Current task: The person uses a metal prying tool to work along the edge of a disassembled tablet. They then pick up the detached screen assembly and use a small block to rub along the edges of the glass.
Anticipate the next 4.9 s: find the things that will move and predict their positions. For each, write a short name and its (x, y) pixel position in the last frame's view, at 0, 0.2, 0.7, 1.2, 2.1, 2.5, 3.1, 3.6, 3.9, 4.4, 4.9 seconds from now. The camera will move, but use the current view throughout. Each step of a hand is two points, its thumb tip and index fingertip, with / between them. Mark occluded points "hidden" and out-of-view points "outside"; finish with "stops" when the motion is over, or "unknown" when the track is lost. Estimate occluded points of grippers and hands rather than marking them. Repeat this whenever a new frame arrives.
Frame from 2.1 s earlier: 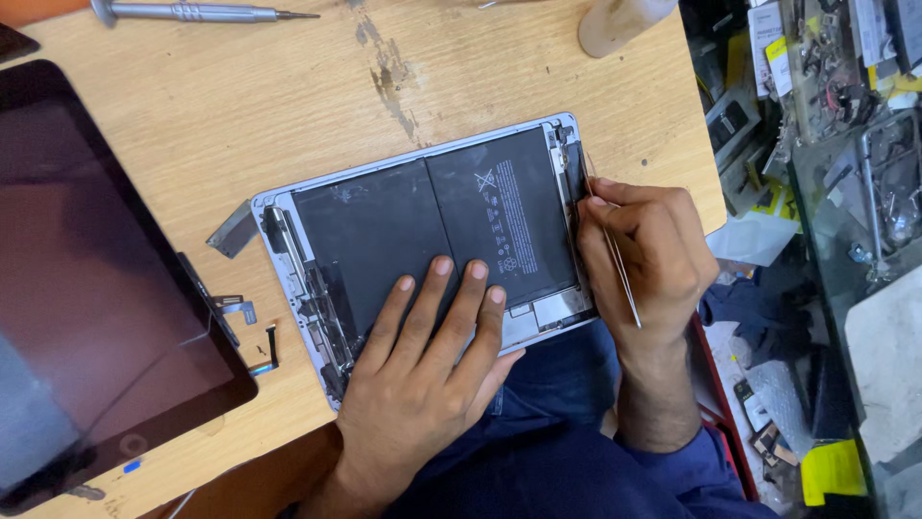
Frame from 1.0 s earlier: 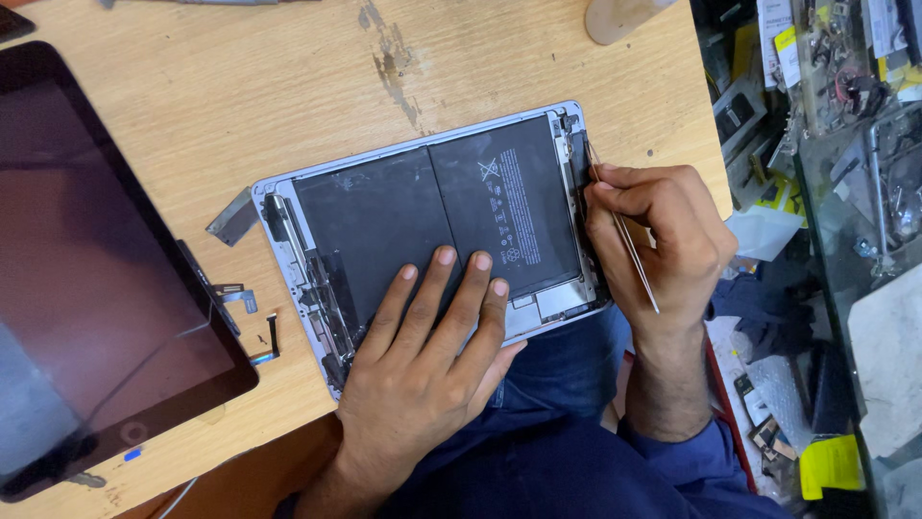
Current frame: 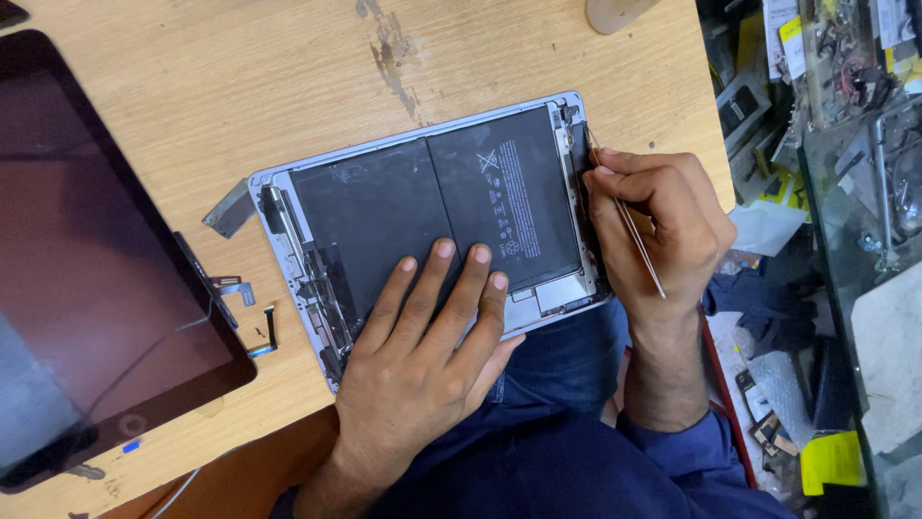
metal tweezers: (627, 218) (625, 217) (655, 212) (682, 202) (628, 386) (692, 223) (635, 241) (627, 241) (626, 233) (638, 238) (631, 229)
left hand: (522, 347)/(493, 289) (519, 348)/(490, 290) (521, 349)/(494, 288) (521, 352)/(493, 287) (532, 440)/(495, 421) (545, 444)/(493, 444) (516, 380)/(475, 295) (505, 363)/(476, 297) stops
right hand: (593, 175)/(608, 188) (591, 173)/(607, 180) (605, 159)/(623, 167) (634, 156)/(660, 167) (625, 402)/(634, 383) (639, 194)/(686, 189) (596, 193)/(630, 197) (594, 197)/(607, 195) (595, 196)/(606, 192) (606, 191)/(633, 193) (601, 181)/(628, 186)

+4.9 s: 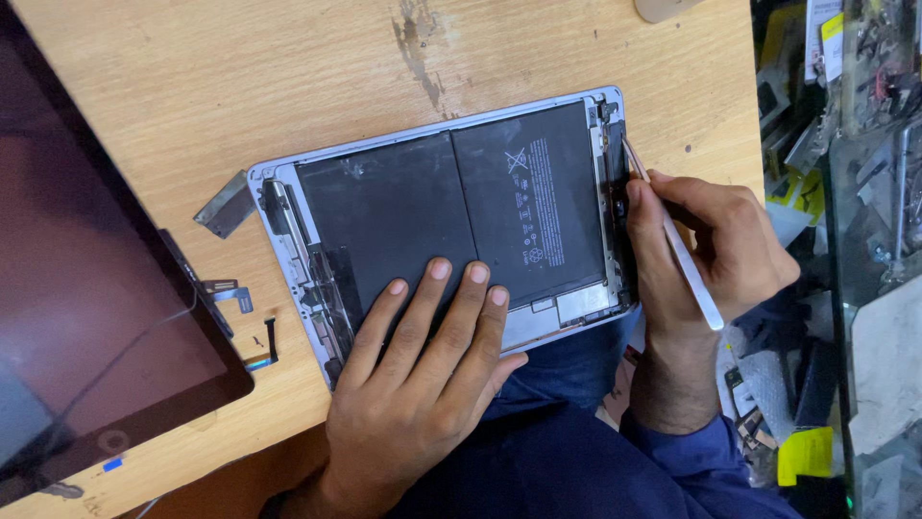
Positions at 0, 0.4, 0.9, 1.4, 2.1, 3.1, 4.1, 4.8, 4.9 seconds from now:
metal tweezers: (670, 234) (683, 238) (670, 240) (687, 237) (661, 396) (681, 224) (662, 225) (662, 226) (652, 224)
left hand: (523, 365)/(498, 297) (523, 360)/(497, 296) (524, 361)/(497, 296) (526, 362)/(499, 299) (574, 436)/(549, 392) (544, 376)/(512, 286) (536, 362)/(512, 292) stops
right hand: (640, 179)/(671, 187) (653, 180)/(680, 192) (636, 189)/(662, 191) (659, 193)/(694, 203) (624, 431)/(635, 400) (651, 172)/(674, 179) (638, 177)/(657, 185) (623, 181)/(651, 173) (627, 201)/(651, 182)

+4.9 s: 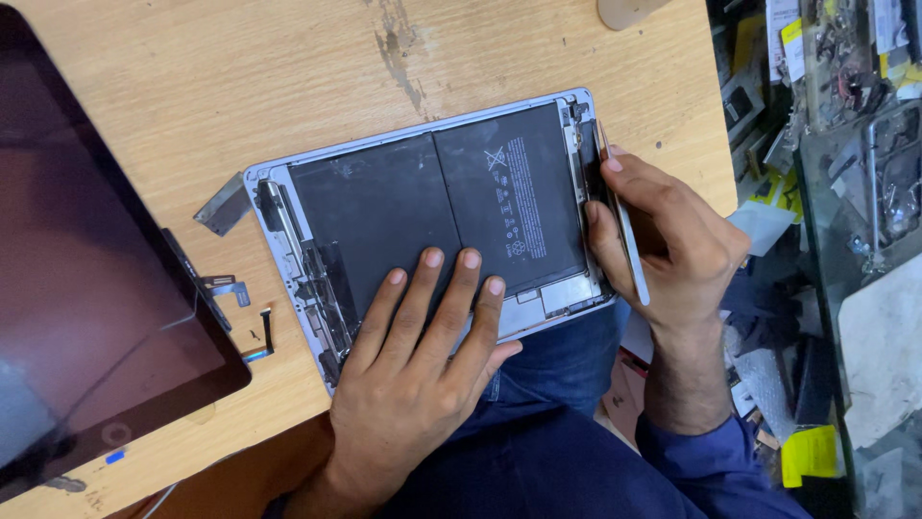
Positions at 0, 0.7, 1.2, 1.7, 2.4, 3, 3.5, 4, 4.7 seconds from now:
metal tweezers: (622, 215) (642, 215) (635, 206) (645, 219) (635, 222) (648, 201) (705, 142) (713, 130) (706, 142)
left hand: (517, 355)/(492, 289) (517, 353)/(491, 285) (527, 355)/(490, 286) (517, 332)/(489, 287) (511, 326)/(489, 284) stops
right hand: (598, 195)/(619, 175) (618, 181)/(614, 165) (612, 175)/(620, 172) (620, 173)/(632, 171) (609, 194)/(619, 177) (611, 173)/(626, 152) (656, 147)/(663, 122) (661, 135)/(666, 114) (651, 131)/(658, 127)

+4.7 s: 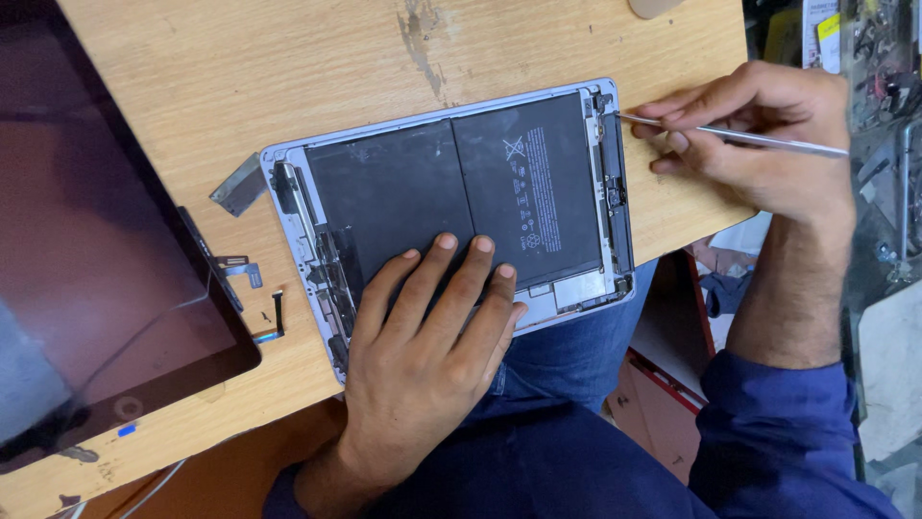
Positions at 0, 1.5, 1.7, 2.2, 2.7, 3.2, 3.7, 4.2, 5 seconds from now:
metal tweezers: (733, 136) (700, 248) (704, 257) (646, 417) (808, 288) (694, 204) (677, 213) stops
left hand: (520, 312)/(503, 274) (549, 346)/(505, 283) (549, 343)/(507, 283) (578, 440)/(551, 421) (422, 382)/(397, 389) (533, 440)/(542, 424) (560, 334)/(531, 261) stops
right hand: (676, 123)/(684, 119) (676, 206)/(701, 195) (677, 218)/(704, 212) (613, 433)/(615, 416) (773, 278)/(798, 259) (661, 160)/(683, 165) (646, 162)/(660, 166) (646, 153)/(663, 158) (645, 152)/(662, 168)

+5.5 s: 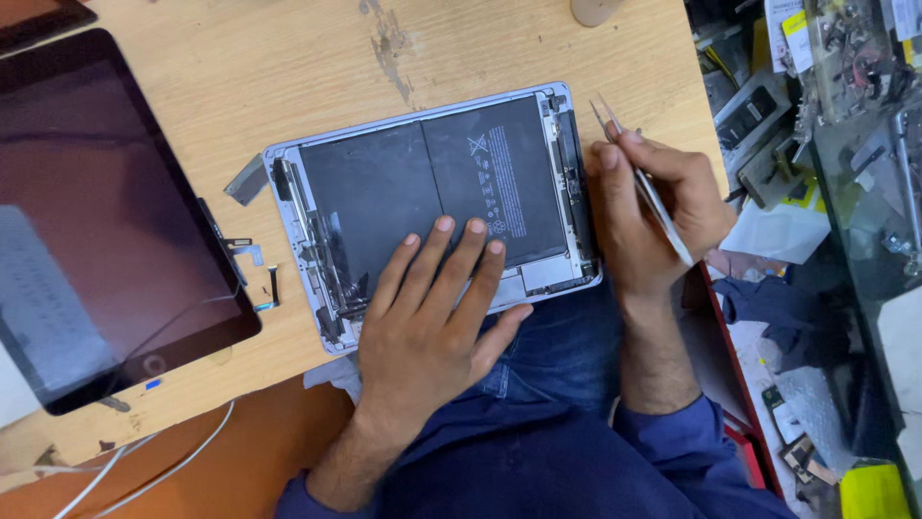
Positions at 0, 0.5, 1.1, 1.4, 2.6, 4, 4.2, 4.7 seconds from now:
metal tweezers: (643, 185) (692, 386) (755, 316) (674, 280) (637, 286) (623, 281) (622, 277) (616, 272)
opened tablet body with exposed battery: (435, 216) (452, 214) (452, 214) (452, 214) (440, 197) (441, 204) (440, 200) (436, 198)
left hand: (526, 310)/(494, 248) (602, 404)/(589, 340) (532, 405)/(502, 403) (545, 364)/(540, 349) (525, 298)/(488, 242) (526, 301)/(488, 248) stops
right hand: (616, 145)/(637, 148) (673, 385)/(686, 362) (705, 307)/(743, 296) (627, 238)/(668, 256) (602, 225)/(625, 242) (612, 247)/(619, 237) (609, 239)/(615, 234) (601, 234)/(611, 232)

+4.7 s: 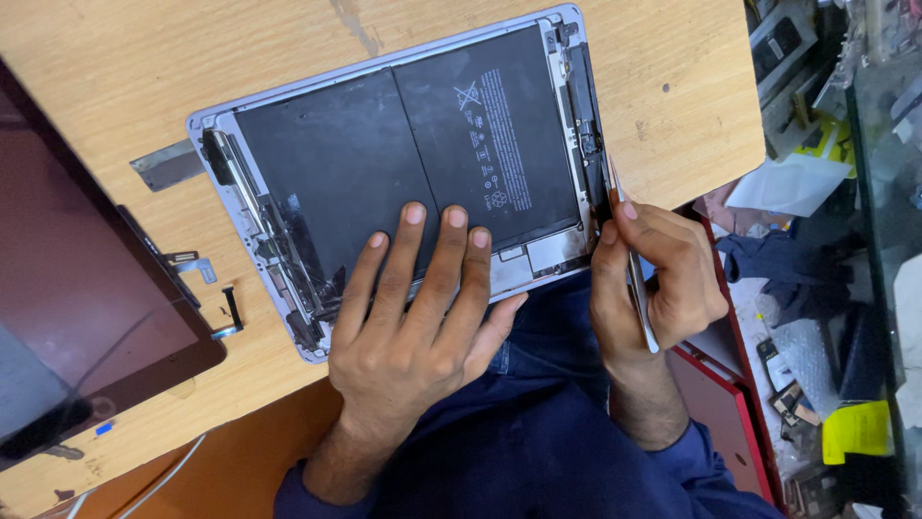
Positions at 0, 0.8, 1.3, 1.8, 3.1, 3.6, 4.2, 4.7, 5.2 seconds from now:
metal tweezers: (632, 258) (631, 253) (634, 247) (648, 269) (769, 155) (752, 157) (749, 156) (755, 155) (768, 161)
opened tablet body with exposed battery: (409, 179) (408, 178) (409, 176) (410, 177) (410, 193) (413, 191) (413, 189) (411, 189) (420, 195)
left hand: (522, 291)/(477, 238) (513, 290)/(479, 249) (513, 291)/(479, 251) (517, 291)/(477, 250) (509, 297)/(471, 258) (511, 295)/(473, 254) (512, 296)/(474, 254) (511, 301)/(476, 254) (607, 196)/(597, 146)
right hand: (615, 212)/(628, 211) (612, 206)/(626, 208) (609, 204)/(627, 202) (630, 239)/(651, 231) (695, 160)/(709, 138) (675, 151)/(703, 115) (673, 142)/(715, 136) (685, 138)/(729, 138) (689, 149)/(737, 144)

